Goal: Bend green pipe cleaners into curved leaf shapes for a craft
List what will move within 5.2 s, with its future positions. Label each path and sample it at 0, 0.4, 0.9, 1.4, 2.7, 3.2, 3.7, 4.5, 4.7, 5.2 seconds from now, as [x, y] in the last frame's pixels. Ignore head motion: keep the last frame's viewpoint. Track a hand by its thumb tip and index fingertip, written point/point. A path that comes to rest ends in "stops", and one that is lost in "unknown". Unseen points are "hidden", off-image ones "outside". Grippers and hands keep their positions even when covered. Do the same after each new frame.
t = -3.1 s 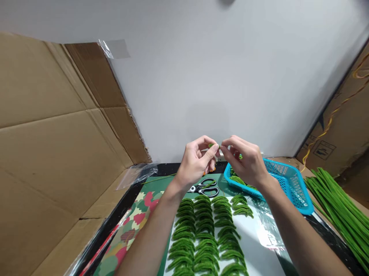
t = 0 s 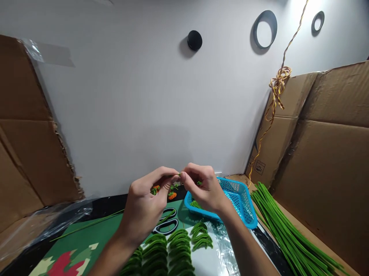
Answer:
short green pipe cleaner piece: [180, 176] [183, 176] [186, 171] [187, 175] hidden hidden hidden hidden hidden hidden
long green pipe cleaner: hidden hidden hidden hidden hidden hidden [271, 181] [234, 156] [229, 154] [208, 164]
left hand: [178, 176]/[179, 180] [183, 177]/[183, 183] [183, 176]/[181, 184] [185, 177]/[182, 181] [153, 228]/[152, 225] [161, 217]/[156, 217] [163, 216]/[159, 220] [205, 210]/[203, 182] [200, 198]/[201, 202] [192, 189]/[201, 202]
right hand: [179, 178]/[183, 186] [185, 175]/[189, 187] [193, 168]/[193, 179] [193, 173]/[195, 183] [266, 182]/[280, 187] unknown

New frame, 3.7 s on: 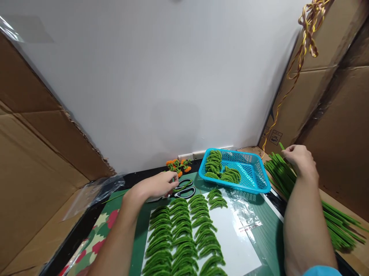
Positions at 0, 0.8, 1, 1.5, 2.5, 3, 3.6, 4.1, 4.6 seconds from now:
long green pipe cleaner: [284, 149] [243, 121] [237, 120] [214, 134] [198, 159] [205, 147] [215, 137] [221, 139] [211, 133]
left hand: [178, 184]/[175, 187] [214, 178]/[211, 154] [209, 168]/[210, 172] [199, 160]/[210, 171] [200, 159]/[196, 177] [203, 165]/[210, 179] [204, 167]/[203, 162] [209, 165]/[205, 163] [188, 147]/[193, 151]
right hand: [284, 153]/[284, 155] [262, 107]/[265, 109] [258, 107]/[265, 108] [214, 134]/[206, 125] [204, 149]/[187, 145] [213, 144]/[197, 143] [223, 135]/[211, 130] [231, 137]/[221, 125] [220, 136]/[209, 123]

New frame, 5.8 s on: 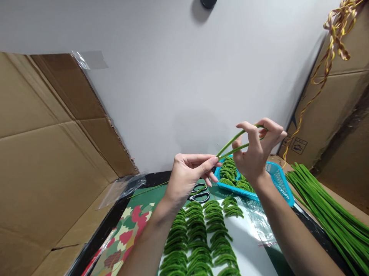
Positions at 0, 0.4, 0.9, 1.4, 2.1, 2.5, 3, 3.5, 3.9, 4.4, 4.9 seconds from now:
left hand: [220, 159]/[221, 161] [218, 156]/[217, 157] [219, 156]/[216, 161] [224, 157]/[222, 157] [223, 157]/[222, 157] [224, 157]/[217, 155] [220, 155]/[219, 157] [216, 152]/[214, 156] stops
right hand: [241, 137]/[237, 126] [241, 137]/[237, 127] [241, 137]/[238, 134] [247, 137]/[240, 134] [242, 138]/[240, 133] [242, 137]/[239, 134] [239, 138]/[238, 136] [241, 135]/[241, 137] [242, 137]/[241, 137] [241, 137]/[239, 139] [242, 139]/[239, 140]

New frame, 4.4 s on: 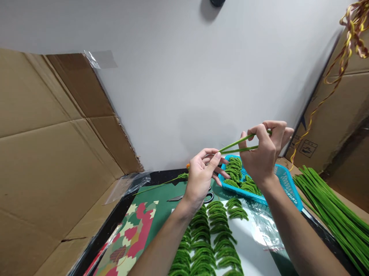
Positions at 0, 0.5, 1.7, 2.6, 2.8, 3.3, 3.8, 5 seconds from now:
long green pipe cleaner: [241, 140] [241, 140] [215, 152] [214, 154] [212, 154] [209, 151] [209, 154] [205, 149]
left hand: [223, 152]/[220, 154] [222, 151]/[219, 156] [204, 145]/[203, 150] [207, 147]/[210, 147] [204, 148]/[205, 144] [204, 146]/[199, 146] [202, 144]/[196, 139] [188, 141]/[186, 143]
right hand: [249, 137]/[246, 139] [249, 139]/[247, 140] [216, 154]/[214, 151] [215, 154]/[211, 149] [211, 156]/[209, 151] [212, 155]/[209, 147] [211, 155]/[203, 146] [222, 156]/[219, 149]

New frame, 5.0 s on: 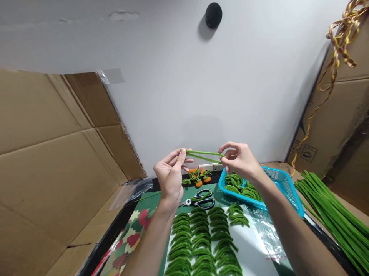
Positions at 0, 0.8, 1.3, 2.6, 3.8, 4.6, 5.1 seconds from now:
long green pipe cleaner: [205, 156] [205, 154] [203, 155] [199, 157] [195, 160] stops
left hand: [189, 149]/[187, 150] [186, 151]/[186, 151] [186, 151]/[186, 150] [196, 151]/[199, 152] [204, 154]/[206, 155] stops
right hand: [221, 162]/[219, 155] [216, 164]/[215, 147] [218, 160]/[216, 157] [217, 160]/[217, 158] [219, 160]/[217, 160] stops

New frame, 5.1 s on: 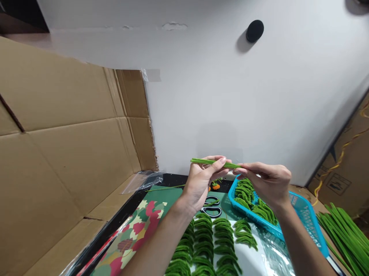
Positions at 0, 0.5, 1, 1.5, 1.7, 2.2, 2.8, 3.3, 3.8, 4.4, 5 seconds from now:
long green pipe cleaner: [216, 163] [217, 156] [218, 158] [217, 158] [217, 158] [216, 158] [216, 159] [225, 157] [238, 154] [218, 178] [205, 169]
left hand: [228, 159]/[226, 158] [223, 154]/[225, 157] [218, 153]/[222, 157] [218, 153]/[220, 158] [218, 153]/[219, 157] [219, 153]/[220, 158] [219, 154]/[218, 158] [210, 149]/[206, 151] [222, 154]/[218, 156] [233, 167]/[233, 170] [217, 158]/[217, 163]
right hand: [238, 168]/[237, 168] [237, 168]/[238, 167] [236, 170]/[236, 170] [236, 169]/[235, 169] [236, 168]/[234, 169] [236, 169]/[234, 170] [236, 168]/[232, 168] [245, 162]/[242, 160] [255, 152]/[249, 159] [232, 167]/[230, 171] [206, 204]/[204, 203]

